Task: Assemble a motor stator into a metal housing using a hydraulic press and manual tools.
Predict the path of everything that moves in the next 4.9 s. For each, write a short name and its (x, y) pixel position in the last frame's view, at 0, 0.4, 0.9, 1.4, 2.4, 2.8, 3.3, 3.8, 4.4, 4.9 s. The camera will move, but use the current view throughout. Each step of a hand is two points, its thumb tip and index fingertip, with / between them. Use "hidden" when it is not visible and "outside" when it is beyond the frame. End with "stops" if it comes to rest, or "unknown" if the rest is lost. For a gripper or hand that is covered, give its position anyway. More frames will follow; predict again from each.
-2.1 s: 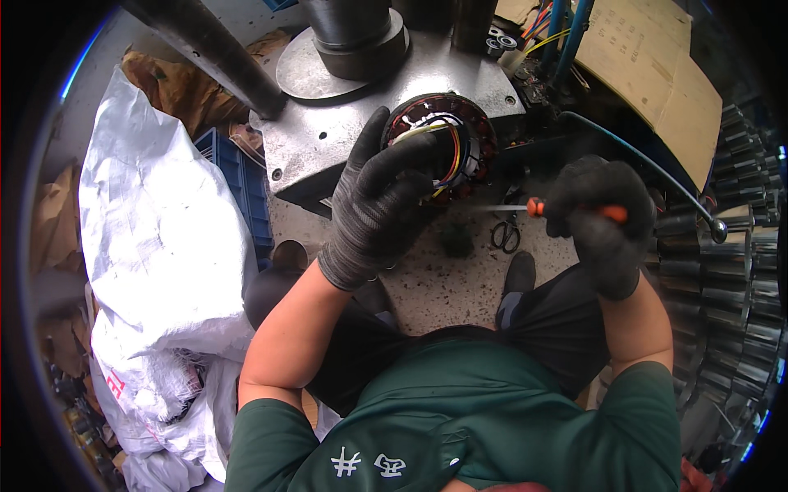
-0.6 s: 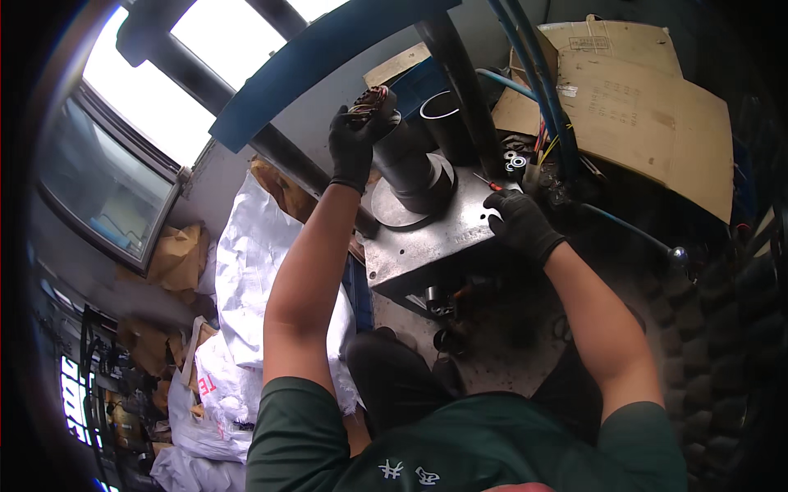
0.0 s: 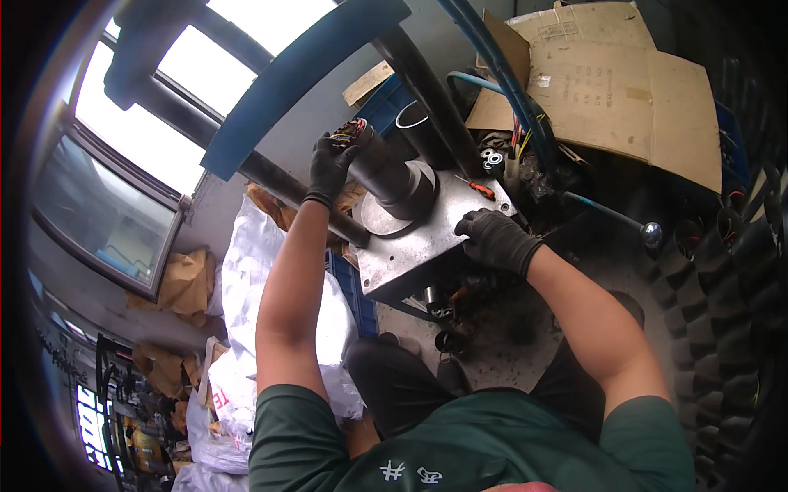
white woven sack with red print: hidden hidden hidden hidden hidden hidden hidden hidden (395, 479) (381, 438)
right hand: (468, 244)/(461, 233) (469, 252)/(468, 246) (473, 265)/(471, 254) (478, 269)/(478, 259) (477, 271)/(496, 266) (515, 237)/(522, 225) (521, 202)/(512, 179) (553, 261)/(559, 249) (568, 235)/(571, 236) (629, 234)/(618, 212)

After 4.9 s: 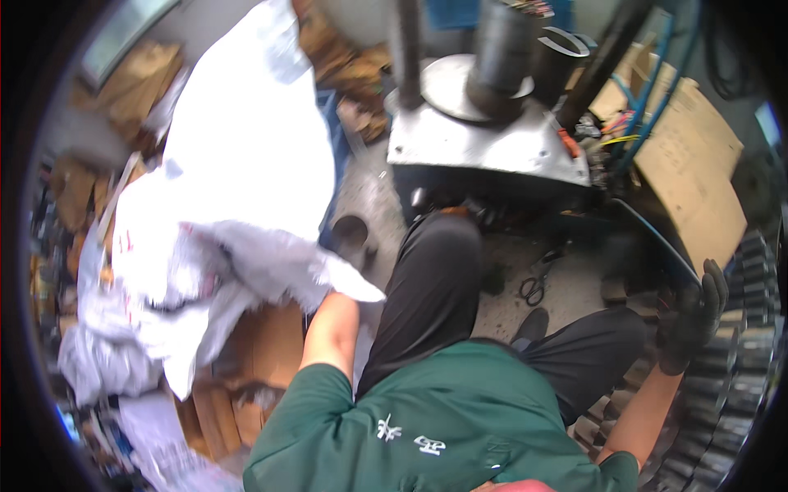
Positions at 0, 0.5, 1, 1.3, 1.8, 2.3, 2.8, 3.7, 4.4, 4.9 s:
shiny steel cylindrical housing: (350, 237) (359, 214) (387, 12) outside outside outside outside stops
press lever with ball knob: (659, 239) (662, 212) (657, 189) (658, 195) (667, 205) (666, 205) (663, 203) (666, 213) (641, 249) (642, 246)
left hand: (362, 247)/(345, 237) (345, 225)/(335, 230) (306, 41)/(330, 33) outside outside outside outside outside (452, 140)/(453, 126) (451, 133)/(447, 120)
right hand: (690, 280)/(699, 265) (711, 223)/(728, 217) (711, 165)/(730, 163) (709, 164)/(727, 160) (718, 171)/(722, 160) (716, 172)/(716, 165) (714, 175)/(713, 168) (702, 205)/(702, 192) (649, 306)/(654, 305) (656, 297)/(658, 306)

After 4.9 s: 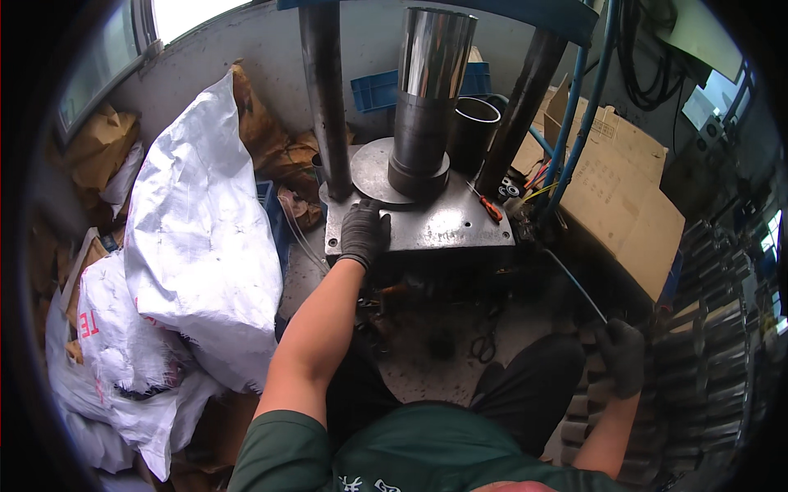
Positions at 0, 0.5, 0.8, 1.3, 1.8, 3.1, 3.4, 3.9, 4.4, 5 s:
press lever with ball knob: (579, 285) (579, 284) (578, 284) (587, 259) (576, 267) (576, 286) stops
right hand: (600, 328)/(604, 334) (603, 328)/(606, 331) (602, 330)/(607, 334) (634, 255)/(634, 242) (617, 298)/(608, 285) (594, 338)/(601, 340) (595, 338)/(602, 340) (599, 337)/(603, 335) (604, 343)/(597, 330) (608, 339)/(599, 328)

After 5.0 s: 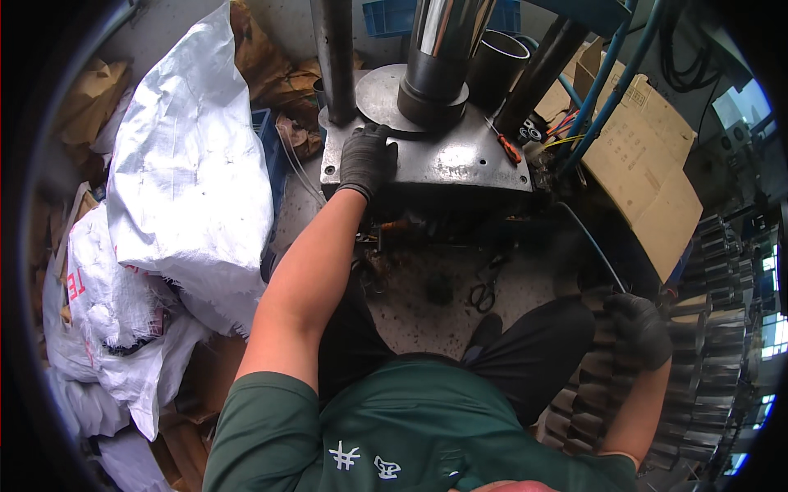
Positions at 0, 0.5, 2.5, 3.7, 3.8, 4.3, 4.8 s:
shiny steel cylindrical housing: (451, 23) (451, 23) (451, 23) (451, 23) (451, 23) (470, 31) (492, 177)
dark metal guide sleeve: (436, 76) (436, 76) (436, 76) (436, 76) (436, 76) (440, 80) (462, 107)
press lever with ball knob: (597, 246) (599, 241) (634, 190) (613, 240) stops
left hand: (392, 146)/(387, 133) (394, 146)/(388, 133) (505, 249)/(514, 237) (497, 164)/(500, 169) (492, 151)/(501, 166) (414, 97)/(447, 94) (396, 111)/(400, 104)
right hand: (619, 314)/(611, 300) (630, 300)/(621, 287) (673, 137)/(676, 142) (549, 113)/(545, 89) (511, 55)/(505, 28) (431, 37)/(440, 31) (483, 212)/(477, 206)

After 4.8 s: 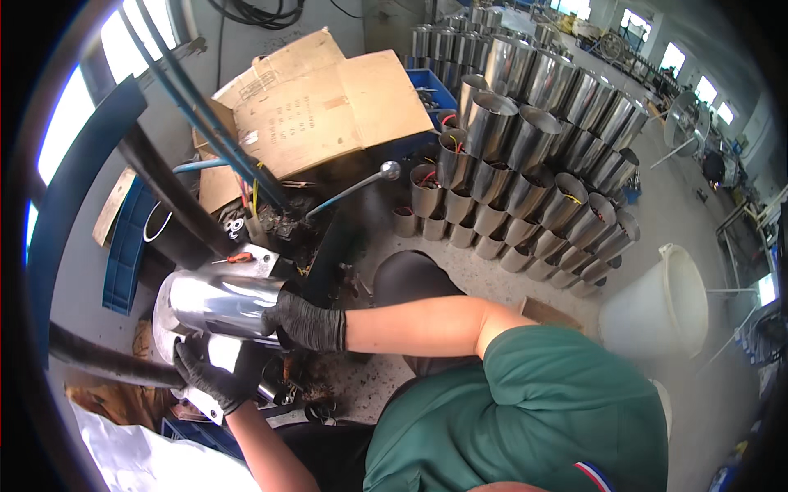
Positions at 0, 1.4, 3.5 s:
shiny steel cylindrical housing: (240, 306) (365, 273) hidden
dark metal guide sleeve: (187, 299) (222, 317) (229, 304)
left hand: (180, 350)/(178, 339) (178, 281)/(178, 298) (212, 317)/(225, 314)
right hand: (260, 333)/(255, 334) (355, 286)/(349, 282) (248, 329)/(233, 313)

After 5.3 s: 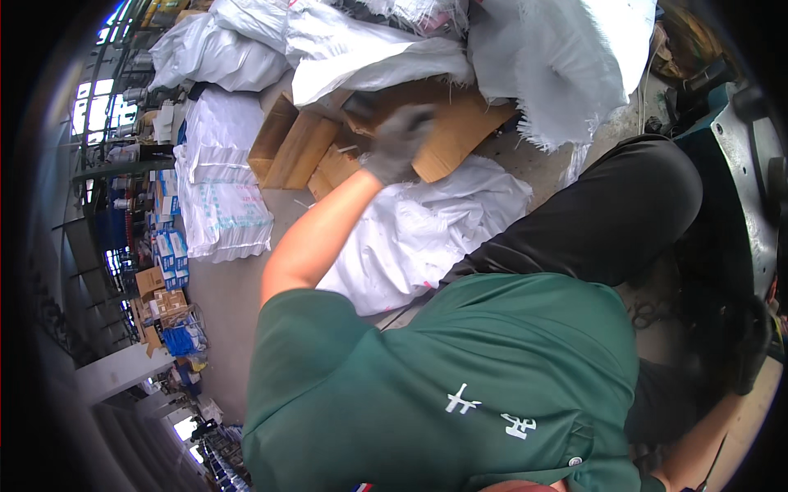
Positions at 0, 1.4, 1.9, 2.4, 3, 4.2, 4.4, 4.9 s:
white woven sack with red print: (419, 231) (449, 222) (456, 215) (467, 207) (480, 194) (386, 192) (377, 225) (440, 218)
dirty gray rag: hidden hidden hidden hidden hidden (517, 233) (517, 233) (500, 226)
left hand: (431, 128)/(430, 111) (442, 178)/(451, 176) (370, 246)/(367, 254) (399, 162)/(392, 167) (420, 206)/(409, 198) (169, 244)/(177, 265) (212, 227)/(207, 245) (506, 223)/(512, 211)
right hand: (748, 315)/(754, 299) (710, 347)/(702, 343) (706, 342)/(701, 339) (713, 329)/(708, 325) (709, 348)/(707, 340) (713, 350)/(713, 337) (713, 344)/(713, 335) (700, 359)/(701, 346)

